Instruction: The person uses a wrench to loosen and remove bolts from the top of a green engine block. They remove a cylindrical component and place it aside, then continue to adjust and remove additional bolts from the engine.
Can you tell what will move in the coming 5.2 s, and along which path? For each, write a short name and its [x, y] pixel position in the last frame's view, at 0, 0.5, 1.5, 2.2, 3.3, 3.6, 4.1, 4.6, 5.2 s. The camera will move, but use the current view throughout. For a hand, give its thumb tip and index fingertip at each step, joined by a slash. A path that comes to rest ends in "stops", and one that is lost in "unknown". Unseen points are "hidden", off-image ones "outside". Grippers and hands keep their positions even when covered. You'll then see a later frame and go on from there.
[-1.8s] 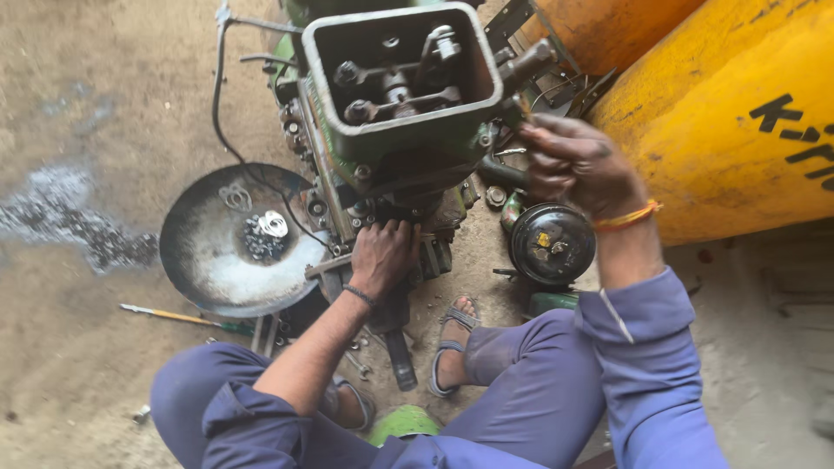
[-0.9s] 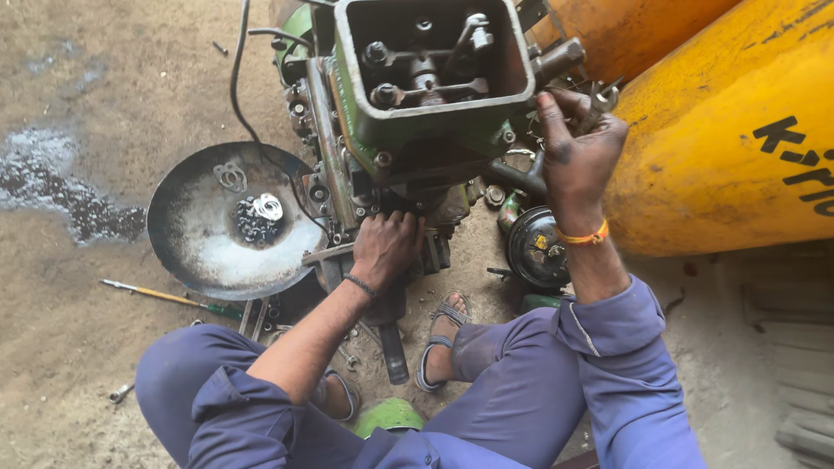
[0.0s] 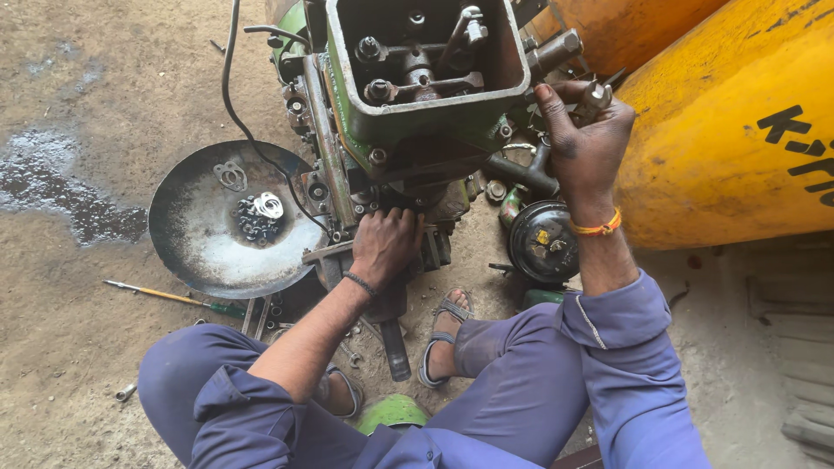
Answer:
steel open-ended wrench: [586, 108] [578, 111] [572, 154] [589, 139] [433, 248] [602, 165] [579, 79] [562, 90] [566, 88]
left hand: [420, 219]/[403, 229] [414, 219]/[397, 229] [420, 224]/[405, 233] [423, 237]/[407, 245] [401, 207]/[433, 220] [418, 224]/[405, 234] [419, 214]/[406, 228] stops
right hand: [541, 93]/[544, 93] [537, 95]/[538, 88] [584, 101]/[565, 97] [547, 115]/[548, 98] [419, 271]/[416, 241] [626, 117]/[615, 119] [580, 36]/[565, 74] [554, 71]/[548, 93] [560, 66]/[559, 101]

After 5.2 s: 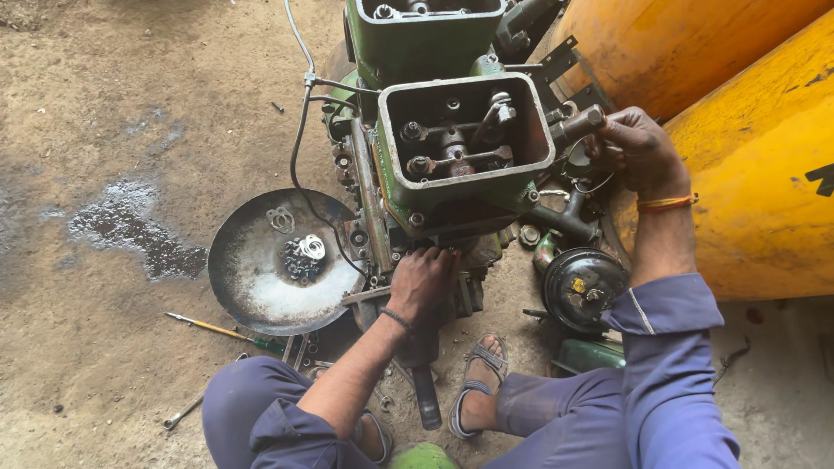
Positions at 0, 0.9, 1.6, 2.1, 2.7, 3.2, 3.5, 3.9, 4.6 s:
steel open-ended wrench: [607, 137] [598, 92] [619, 83] [596, 49] [593, 122] [599, 126] [588, 118] [562, 115] [584, 107]
left hand: [456, 256]/[444, 266] [454, 256]/[443, 263] [451, 256]/[439, 259] [443, 257]/[430, 260] [440, 250]/[430, 255] [450, 250]/[441, 258] [442, 250]/[435, 262] [455, 251]/[450, 253] [456, 263]/[451, 261]
right hand: [600, 117]/[600, 149] [598, 88]/[597, 88] [638, 81]/[624, 81] [604, 49]/[587, 48] [584, 124]/[577, 98] [584, 131]/[585, 114] [575, 125]/[576, 109] [553, 124]/[545, 105] [577, 122]/[570, 104]

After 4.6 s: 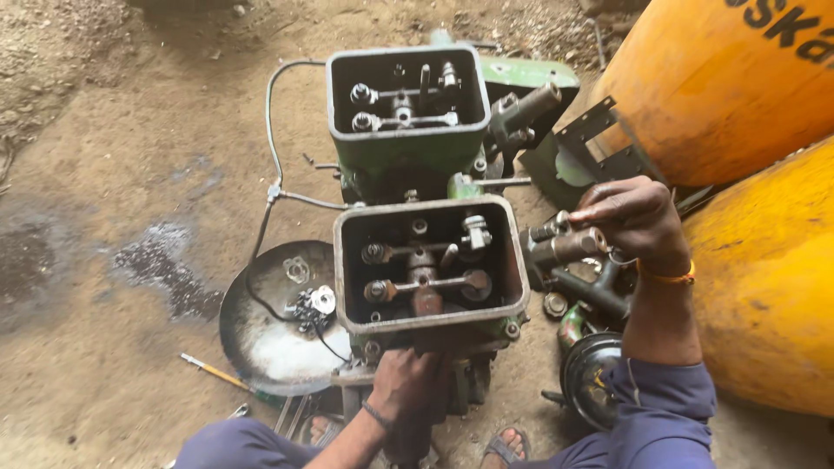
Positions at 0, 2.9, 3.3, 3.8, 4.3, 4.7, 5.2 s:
steel open-ended wrench: [593, 219] hidden outside [614, 172] [569, 175] [554, 176] [564, 175]
left hand: [448, 362]/[443, 358] [228, 305]/[230, 292] [427, 348]/[403, 324] [439, 315]/[414, 300] [448, 326]/[420, 302] stops
right hand: [585, 233]/[576, 216] [750, 267]/[733, 272] outside [642, 149]/[607, 167] [586, 150]/[573, 166] [564, 152]/[559, 166] [587, 146]/[567, 161]

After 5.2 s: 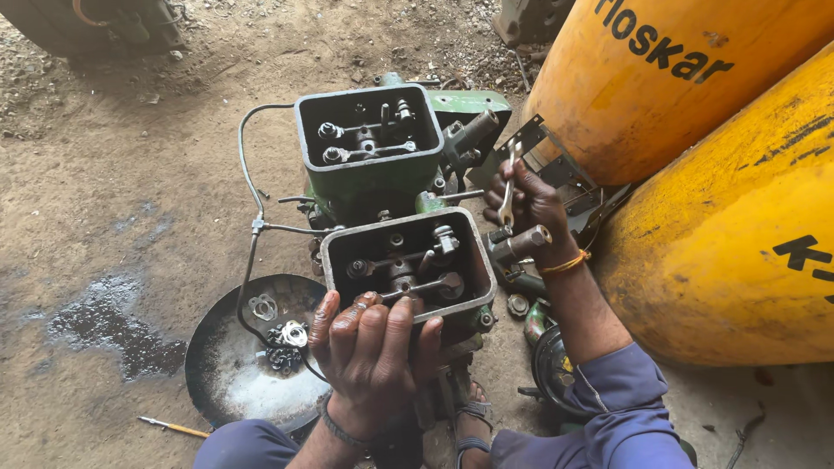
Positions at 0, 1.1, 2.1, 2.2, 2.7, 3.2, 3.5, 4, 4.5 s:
steel open-ended wrench: [509, 185] [509, 198] [496, 193] [496, 191] [504, 181] [522, 183] [508, 172] [507, 172] [493, 166]
left hand: [437, 315]/[408, 299] [437, 320]/[407, 304] [440, 320]/[412, 306] [440, 323]/[409, 305] [437, 326]/[407, 310] [438, 324]/[408, 308] [437, 321]/[407, 308] [438, 322]/[408, 309] [480, 248]/[445, 220]
right hand: [524, 159]/[510, 173] [519, 171]/[508, 186] [499, 162]/[492, 182] [502, 162]/[493, 183] [514, 160]/[503, 187] [510, 164]/[490, 156] [469, 214]/[496, 161] [484, 221]/[501, 167] [475, 214]/[491, 167]

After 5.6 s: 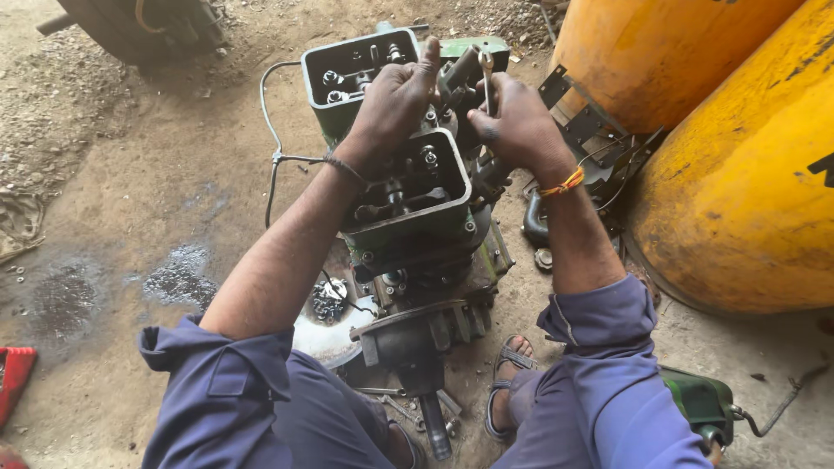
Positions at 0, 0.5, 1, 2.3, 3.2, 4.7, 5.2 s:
steel open-ended wrench: [487, 89] [470, 103] [490, 94] [481, 97] [469, 99] [470, 94] [487, 73]
left hand: [434, 51]/[427, 110] [387, 155]/[383, 137] [394, 157]/[384, 140] [391, 156]/[382, 142] [475, 134]/[454, 131] [485, 132]/[462, 132] [491, 143]/[473, 105]
right hand: [470, 115]/[483, 93] [467, 126]/[485, 110] [478, 117]/[487, 120] [468, 132]/[472, 106] [518, 47]/[479, 68] [470, 54]/[464, 70] [472, 88]/[485, 82]

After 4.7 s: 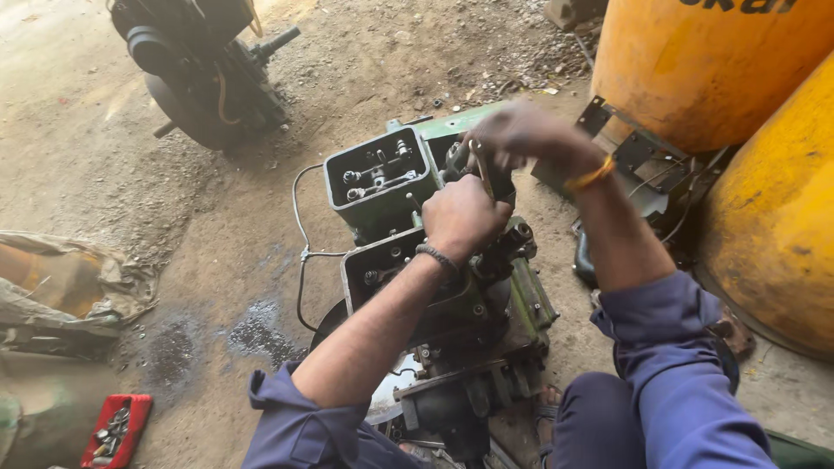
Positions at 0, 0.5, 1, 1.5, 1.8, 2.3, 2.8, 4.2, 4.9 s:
steel open-ended wrench: [483, 172] [495, 154] [498, 157] [479, 168] [468, 177] [535, 179] [545, 164] [519, 180] [507, 182]
left hand: [502, 207]/[481, 206] [505, 222]/[484, 186] [390, 277]/[390, 290] [389, 277]/[391, 295] [389, 277]/[390, 294] [390, 281]/[390, 300] [386, 283]/[388, 305] stops
right hand: [478, 138]/[477, 148] [484, 167]/[499, 156] [492, 171]/[500, 156] [478, 184]/[479, 176] [472, 191]/[468, 181] [518, 150]/[514, 152] [553, 136]/[541, 141] [518, 146]/[513, 160] [475, 197]/[492, 169]

